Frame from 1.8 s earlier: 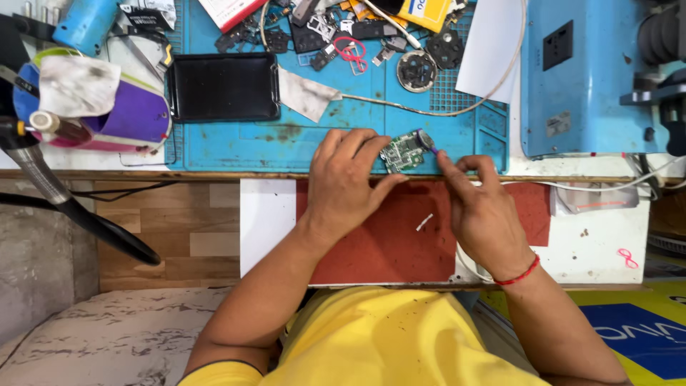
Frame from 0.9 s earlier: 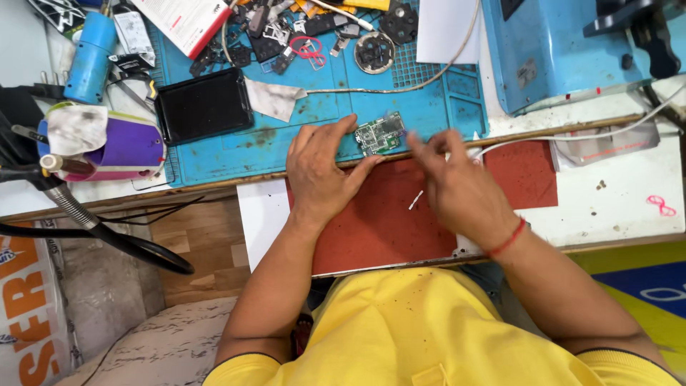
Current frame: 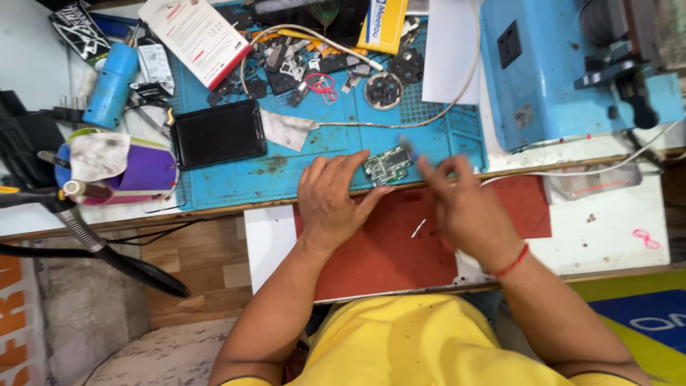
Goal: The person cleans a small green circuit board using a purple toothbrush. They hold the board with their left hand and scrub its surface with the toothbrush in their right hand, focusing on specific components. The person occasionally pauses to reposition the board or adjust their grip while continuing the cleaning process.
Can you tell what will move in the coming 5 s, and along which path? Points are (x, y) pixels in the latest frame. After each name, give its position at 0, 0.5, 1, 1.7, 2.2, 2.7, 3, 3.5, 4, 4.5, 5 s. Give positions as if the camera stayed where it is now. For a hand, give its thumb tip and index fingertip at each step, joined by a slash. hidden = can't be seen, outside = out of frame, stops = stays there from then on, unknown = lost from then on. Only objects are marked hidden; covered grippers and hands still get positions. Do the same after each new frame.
purple toothbrush: (414, 155) (380, 184) (413, 172) (407, 147) (377, 161) (384, 169) (400, 171) (392, 177) (414, 158) (412, 153) (398, 166)
left hand: (389, 192)/(365, 158) (382, 191)/(365, 152) (389, 188)/(365, 152) (389, 186)/(363, 148) (386, 194)/(359, 149) (381, 193)/(358, 146) (388, 190)/(368, 153) stops
right hand: (438, 207)/(414, 168) (420, 216)/(390, 181) (435, 204)/(414, 169) (429, 193)/(413, 158) (419, 202)/(391, 173) (411, 224)/(388, 195) (433, 218)/(409, 179) (434, 211)/(400, 173) (433, 201)/(419, 167) (439, 196)/(418, 164) (435, 214)/(406, 170)

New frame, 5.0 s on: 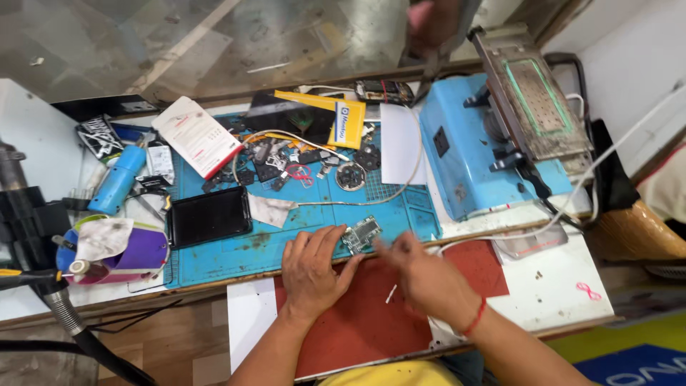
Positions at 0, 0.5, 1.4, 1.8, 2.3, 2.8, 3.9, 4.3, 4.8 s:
purple toothbrush: (372, 240) (361, 257) (382, 244) (378, 226) (361, 251) (368, 247) (380, 226) (378, 235) (379, 234)
left hand: (361, 257)/(343, 228) (357, 260)/(345, 229) (363, 257)/(345, 229) (362, 258)/(343, 230) (358, 257)/(342, 229) (362, 259)/(338, 230) outside/(425, 371) outside/(478, 356) outside/(498, 369)
right hand: (408, 280)/(379, 243) (402, 285)/(366, 255) (405, 268)/(385, 244) (397, 262)/(382, 233) (394, 278)/(367, 251) (388, 272)/(370, 246) (399, 254)/(382, 232) (401, 258)/(385, 235) (399, 258)/(383, 238)

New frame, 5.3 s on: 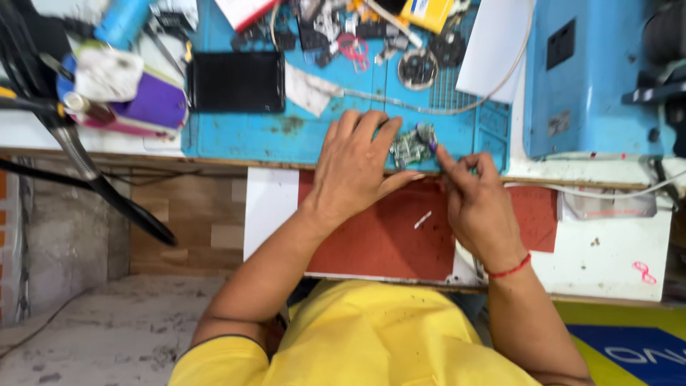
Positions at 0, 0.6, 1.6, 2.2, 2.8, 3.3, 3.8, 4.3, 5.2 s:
purple toothbrush: (433, 145) (416, 162) (409, 164) (441, 155) (404, 170) (407, 168) (422, 139) (437, 134) (428, 131)
left hand: (424, 176)/(409, 118) (409, 172)/(401, 131) (398, 175)/(387, 139) (404, 176)/(387, 136) (400, 171)/(389, 135) (401, 173)/(386, 138) (398, 174)/(385, 112) (407, 171)/(390, 124) (401, 169)/(383, 131)
right hand: (445, 183)/(437, 149) (443, 198)/(425, 161) (433, 199)/(422, 169) (450, 192)/(440, 161) (435, 207)/(415, 166) (439, 202)/(416, 166) (436, 186)/(423, 149) (453, 177)/(440, 141) (444, 176)/(433, 141)

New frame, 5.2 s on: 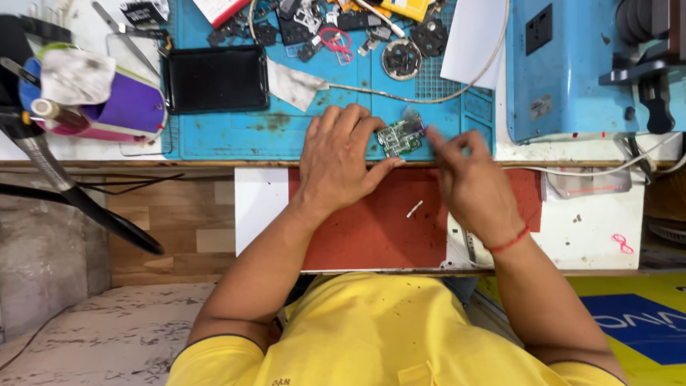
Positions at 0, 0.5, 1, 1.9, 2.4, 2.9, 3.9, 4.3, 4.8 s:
purple toothbrush: (422, 127) (422, 132) (417, 138) (396, 154) (417, 150) (429, 131) (417, 138) (409, 145) (400, 154)
right hand: (439, 170)/(427, 136) (441, 170)/(429, 137) (433, 183)/(423, 148) (428, 186)/(412, 150) (433, 182)/(418, 151) (445, 178)/(433, 141) (438, 176)/(419, 145) (428, 183)/(416, 151) (420, 192)/(401, 162)

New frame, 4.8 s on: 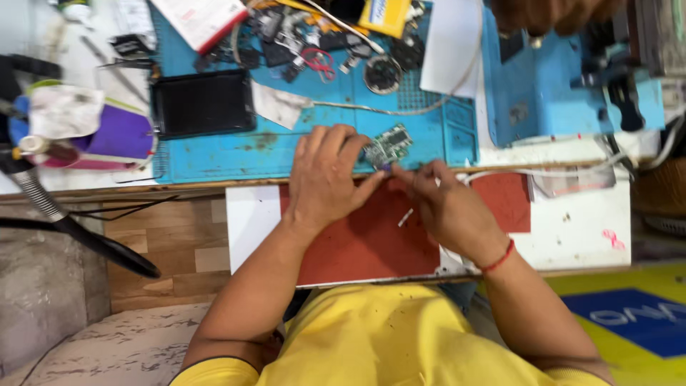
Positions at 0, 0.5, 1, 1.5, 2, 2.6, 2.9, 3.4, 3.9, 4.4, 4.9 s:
purple toothbrush: (387, 166) (402, 155) (408, 146) (398, 160) (403, 142) (396, 151) (384, 169) (399, 169) (383, 171) (389, 169) (384, 165)
right hand: (410, 203)/(389, 175) (415, 195)/(412, 165) (425, 184)/(412, 151) (430, 197)/(412, 164) (417, 190)/(401, 152) (423, 190)/(409, 154) (421, 192)/(400, 161) (421, 189)/(402, 157) (416, 191)/(395, 158) (418, 195)/(394, 164) (423, 197)/(402, 164)

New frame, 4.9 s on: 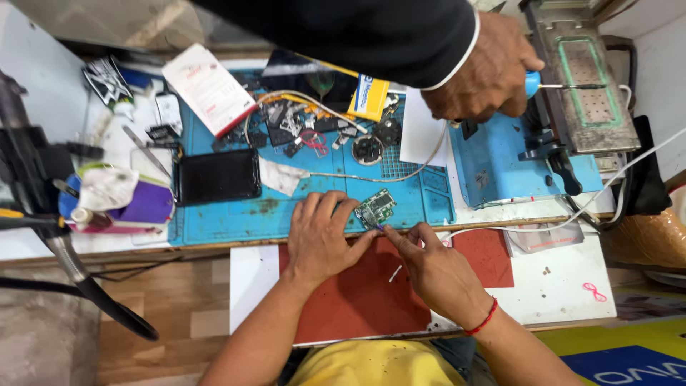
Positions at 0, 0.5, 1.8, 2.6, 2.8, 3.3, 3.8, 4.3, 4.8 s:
small green circuit board: (375, 209) (378, 212) (378, 208) (372, 204) (380, 214) (378, 216) (375, 219) (376, 219) (384, 221)
purple toothbrush: (379, 226) (376, 229) (393, 210) (402, 203) (392, 221) (397, 214) (393, 225) (385, 233) (377, 242)
right hand: (415, 255)/(394, 225) (415, 251)/(391, 217) (408, 259)/(390, 227) (419, 243)/(402, 212) (418, 255)/(397, 222) (411, 263)/(399, 231) (414, 250)/(398, 220) (420, 251)/(401, 223) (413, 260)/(390, 233)

